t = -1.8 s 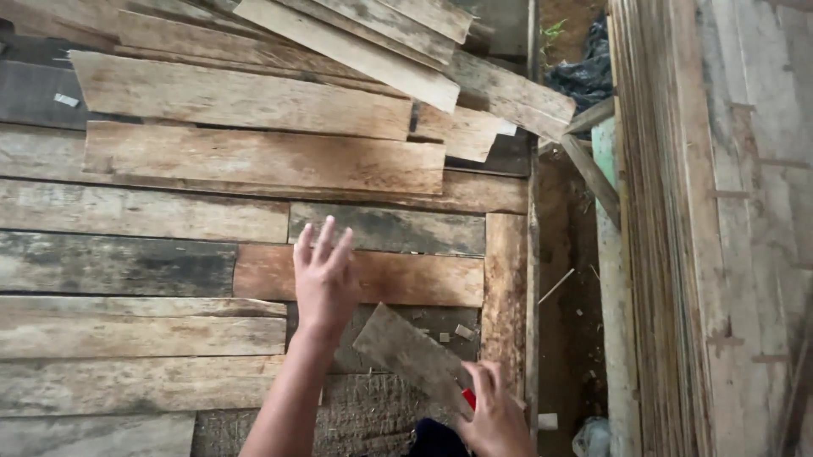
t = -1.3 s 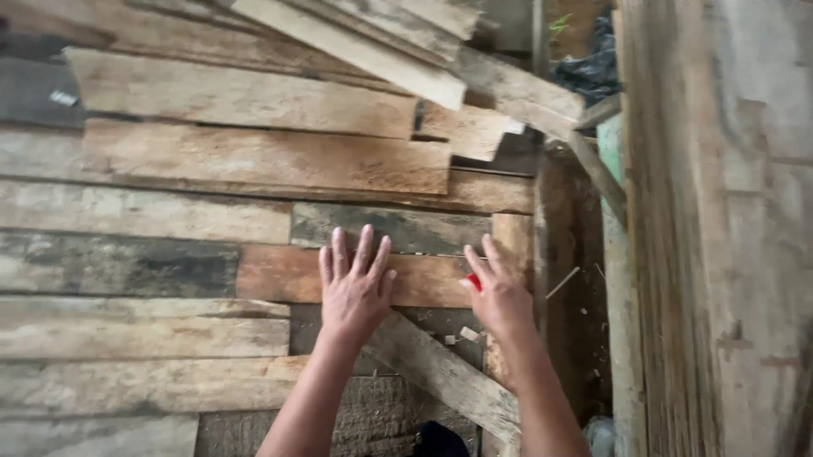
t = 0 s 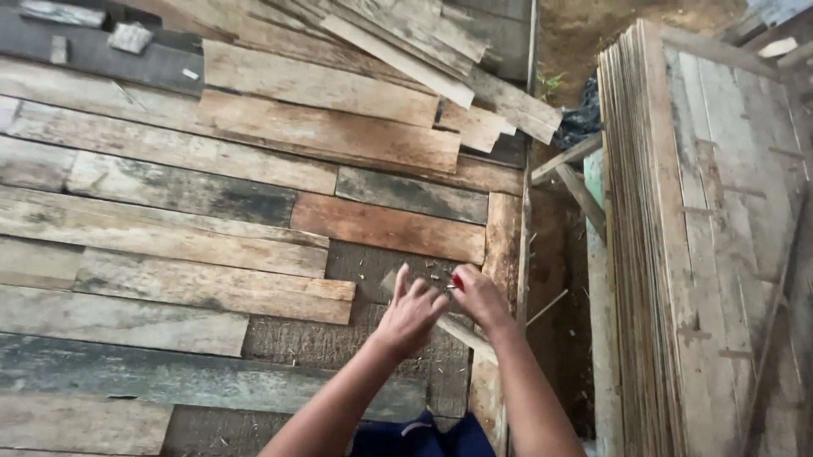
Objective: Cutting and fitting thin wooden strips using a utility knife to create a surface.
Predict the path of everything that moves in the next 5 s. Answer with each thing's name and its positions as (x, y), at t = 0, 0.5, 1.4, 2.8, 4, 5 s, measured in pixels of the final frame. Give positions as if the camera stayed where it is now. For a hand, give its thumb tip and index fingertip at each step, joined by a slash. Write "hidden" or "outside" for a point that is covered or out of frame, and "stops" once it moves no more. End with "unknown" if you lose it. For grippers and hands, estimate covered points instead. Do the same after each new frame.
red utility knife: (457, 282) (436, 269) (475, 328) (403, 115) (537, 270) (492, 343)
short grey weathered wood strip: (447, 325) (400, 415) (419, 359) hidden (428, 336) (428, 336)
long pale wood strip: (318, 85) (318, 85) (318, 85) (316, 90) (481, 236) (400, 307)
left hand: (417, 319)/(437, 307) (406, 430)/(409, 414) (399, 359)/(409, 333) (418, 312)/(418, 304) (354, 266)/(359, 258) (402, 281)/(382, 228)
right hand: (455, 291)/(456, 283) (429, 273)/(435, 263) (462, 341)/(464, 313) (398, 112)/(388, 82) (542, 246)/(543, 245) (502, 312)/(471, 338)

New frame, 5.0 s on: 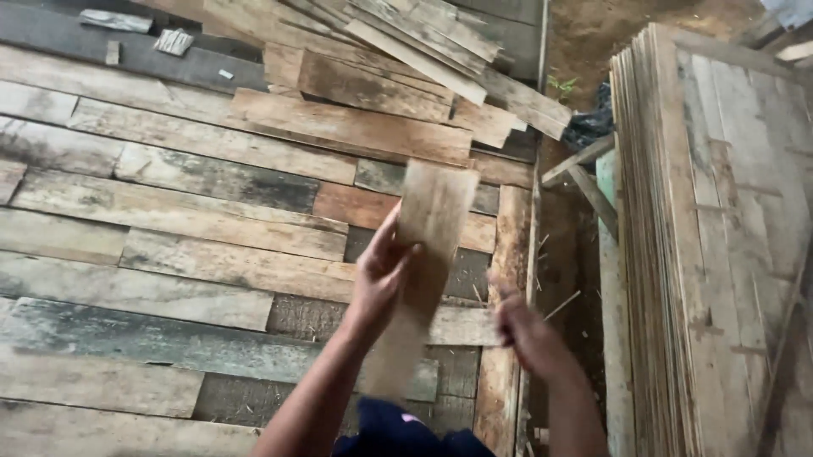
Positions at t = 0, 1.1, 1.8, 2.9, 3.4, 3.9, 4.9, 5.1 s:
red utility knife: (504, 317) (530, 298) (539, 348) (576, 321) (579, 323) (574, 331) (569, 325) (568, 328)
long pale wood strip: (419, 273) (406, 357) (392, 201) (428, 268) (434, 256) (455, 272) (432, 268) (430, 270)
left hand: (420, 254)/(403, 207) (431, 324)/(449, 278) (370, 163)/(385, 167) (312, 258)/(322, 253) (325, 257)/(323, 238) (334, 282)/(320, 256) (336, 293)/(325, 256) (339, 286)/(327, 255)
right hand: (513, 288)/(484, 315) (523, 310)/(511, 284) (509, 317)/(511, 306) (564, 292)/(566, 285) (572, 294)/(579, 286) (567, 300)/(578, 291) (556, 296)/(563, 287) (553, 298)/(561, 289)

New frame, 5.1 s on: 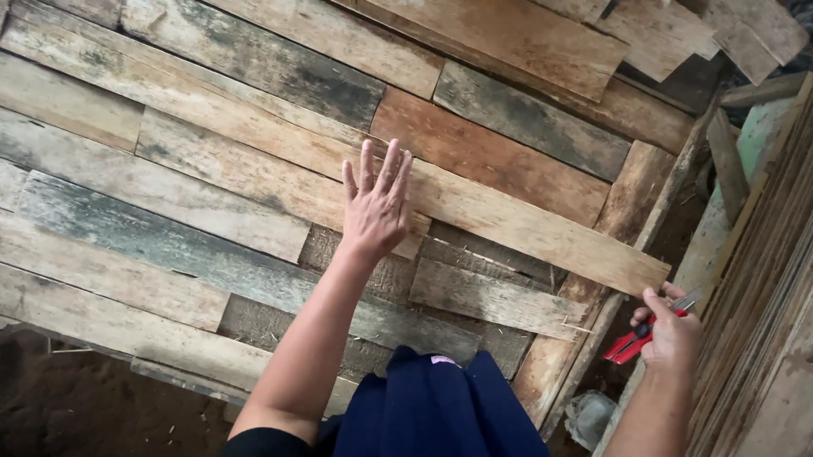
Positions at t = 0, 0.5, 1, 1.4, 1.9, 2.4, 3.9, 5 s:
red utility knife: (648, 330) (647, 335) (639, 338) (640, 338) (652, 357) (567, 348) (561, 337) (582, 344)
short grey weathered wood strip: (498, 300) (498, 300) (498, 300) (498, 300) (498, 300) (498, 300) (552, 260) (551, 252)
long pale wood strip: (533, 230) (540, 234) (520, 226) (521, 232) (527, 232) (530, 233) (519, 240) (516, 238)
left hand: (407, 196)/(403, 151) (410, 194)/(407, 151) (410, 196)/(411, 154) (413, 198)/(411, 156) (412, 192)/(408, 148) (507, 253)/(545, 218) (549, 271)/(558, 236) (536, 262)/(564, 241)
right hand: (651, 293)/(665, 285) (651, 298)/(667, 290) (641, 295)/(654, 292) (639, 302)/(650, 299) (660, 326)/(670, 322) (546, 331)/(551, 314) (542, 331)/(552, 321) (561, 334)/(574, 319)

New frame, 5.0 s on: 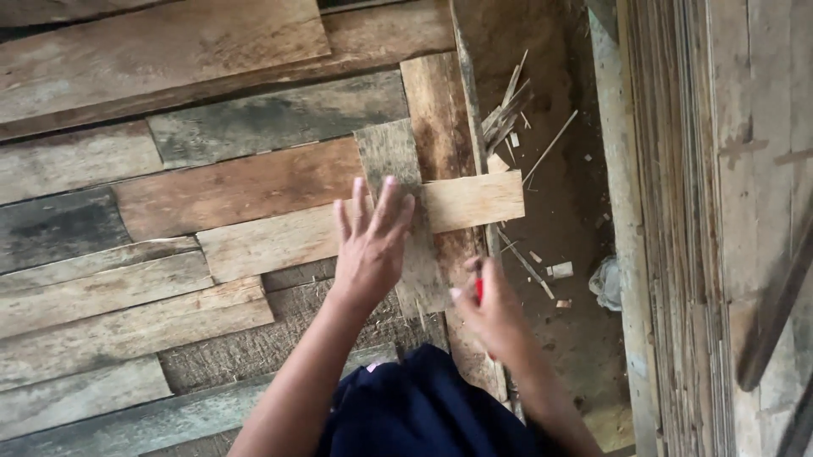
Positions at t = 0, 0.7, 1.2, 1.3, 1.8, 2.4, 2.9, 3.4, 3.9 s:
red utility knife: (479, 287) (434, 218) (442, 251) (441, 252) (444, 269) (447, 306) (442, 264) (441, 259) (452, 294)
left hand: (398, 233)/(410, 199) (410, 238)/(411, 196) stops
right hand: (454, 290)/(463, 266) (422, 213)/(438, 212) (423, 212)/(436, 212) (422, 213)/(436, 213) (426, 224)/(438, 224) (428, 266)/(440, 263) (425, 224)/(443, 218) (424, 216)/(438, 216) (431, 249)/(444, 246)

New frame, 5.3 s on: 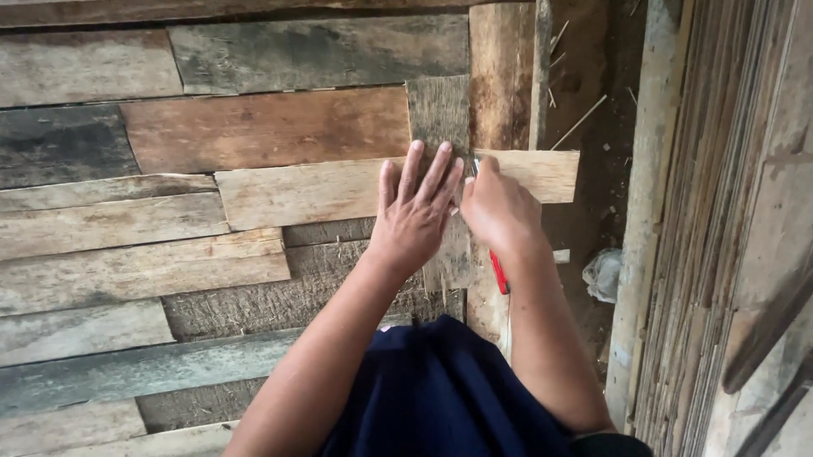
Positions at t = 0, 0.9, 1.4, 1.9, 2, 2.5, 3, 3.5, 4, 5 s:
red utility knife: (490, 241) (484, 285) (567, 226) (537, 225) (575, 227) (579, 210) (596, 231) (493, 198) (476, 224) (477, 236)
right hand: (472, 182)/(486, 179) (469, 235)/(480, 229) (561, 189)/(563, 188) (513, 206)/(524, 221) (565, 200)/(583, 184) (556, 177)/(570, 176) (588, 186)/(622, 185) (483, 201)/(491, 198) (464, 185)/(475, 185) (473, 242)/(485, 235)

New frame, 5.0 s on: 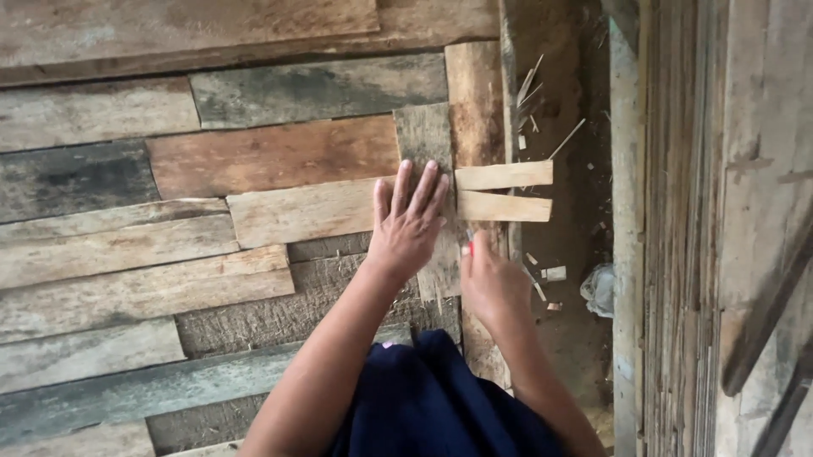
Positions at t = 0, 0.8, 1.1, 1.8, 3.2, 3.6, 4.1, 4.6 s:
red utility knife: (471, 249) (557, 205) (560, 212) (464, 233) (578, 224) (561, 242) (449, 248) (485, 259)
long pale wood strip: (384, 206) (383, 200) (379, 200) (379, 200) (345, 201) stops
small pale wood offcut: hidden hidden hidden hidden (533, 183) (539, 202) hidden hidden
left hand: (441, 222)/(444, 180) (443, 217)/(448, 173) (444, 216)/(448, 173) (452, 215)/(463, 184) (449, 215)/(456, 173) (423, 206)/(439, 159) (389, 205)/(382, 160) (414, 212)/(406, 161)
right hand: (467, 254)/(479, 248) (537, 187)/(545, 171) (540, 192)/(548, 184) (457, 239)/(466, 239) (572, 196)/(577, 199) (539, 233)/(558, 230) (422, 254)/(464, 226) (464, 242)/(480, 228)

